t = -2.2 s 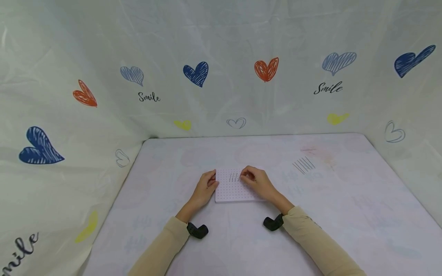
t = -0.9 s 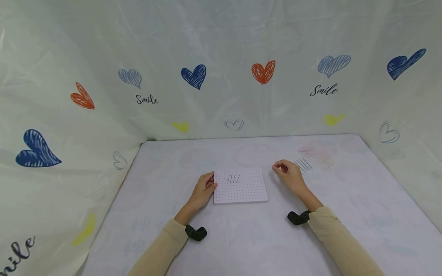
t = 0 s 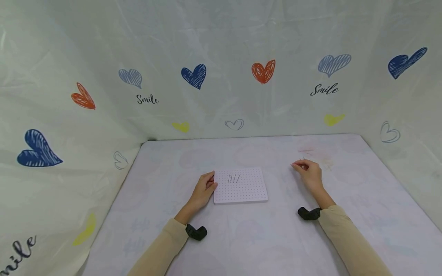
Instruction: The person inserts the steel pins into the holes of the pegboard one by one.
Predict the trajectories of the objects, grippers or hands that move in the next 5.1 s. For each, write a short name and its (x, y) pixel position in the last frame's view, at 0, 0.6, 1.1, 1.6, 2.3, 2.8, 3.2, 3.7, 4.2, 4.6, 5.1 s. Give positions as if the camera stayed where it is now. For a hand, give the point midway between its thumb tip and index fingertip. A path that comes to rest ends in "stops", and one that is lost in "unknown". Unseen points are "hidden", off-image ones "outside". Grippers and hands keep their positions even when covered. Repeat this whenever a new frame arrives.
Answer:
right hand: (293, 165) (297, 166) (297, 168) (296, 169) (295, 169) (296, 168) (296, 166) (301, 162) (302, 162) (301, 162) (293, 163)

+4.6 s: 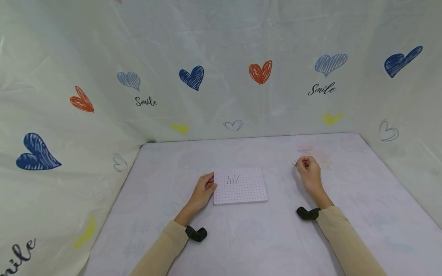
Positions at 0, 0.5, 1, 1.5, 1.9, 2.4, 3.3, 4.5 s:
thin steel pin: (296, 163) (289, 164) (279, 167) (266, 169) (257, 172) (249, 175) (240, 179) (239, 178)
right hand: (299, 162) (292, 163) (280, 165) (268, 166) (258, 169) (249, 172) (240, 177) (239, 178)

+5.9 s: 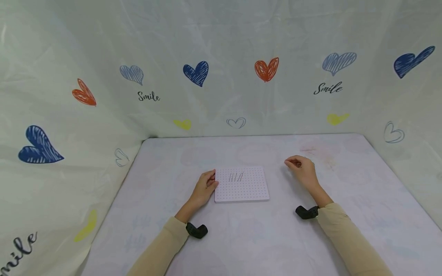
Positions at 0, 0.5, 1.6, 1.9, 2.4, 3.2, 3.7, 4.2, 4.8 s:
right hand: (285, 162) (299, 160) (300, 164) (300, 165) (299, 166) (299, 166) (299, 166) (301, 162) (305, 159)

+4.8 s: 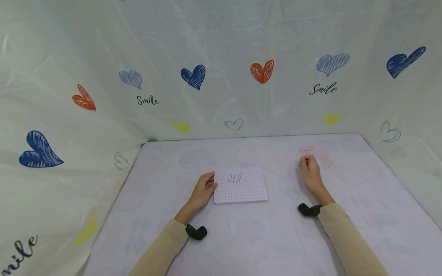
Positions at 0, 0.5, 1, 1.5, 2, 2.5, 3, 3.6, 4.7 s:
thin steel pin: (300, 162) (298, 161) (290, 162) (279, 164) (264, 169) (252, 174) (246, 177) stops
right hand: (303, 160) (299, 160) (292, 160) (280, 162) (265, 168) (253, 173) (246, 175) (243, 176) (241, 177)

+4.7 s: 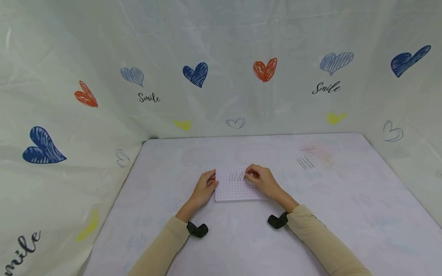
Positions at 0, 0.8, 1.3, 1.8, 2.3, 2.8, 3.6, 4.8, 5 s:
right hand: (243, 176) (257, 172) (275, 165) (288, 162) (297, 161) (301, 162) (302, 164) stops

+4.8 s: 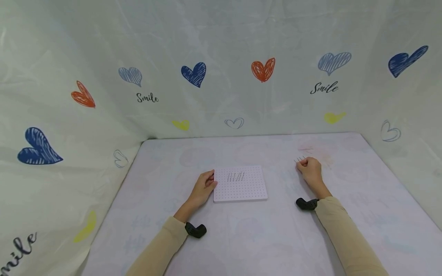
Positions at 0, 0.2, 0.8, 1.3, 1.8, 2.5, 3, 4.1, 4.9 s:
thin steel pin: (300, 163) (299, 164) (300, 162) (301, 160) (299, 158) (289, 159) (278, 161) (254, 172) (247, 176)
right hand: (300, 165) (300, 165) (301, 161) (304, 158) (300, 158) (292, 157) (281, 159) (256, 171) (247, 175)

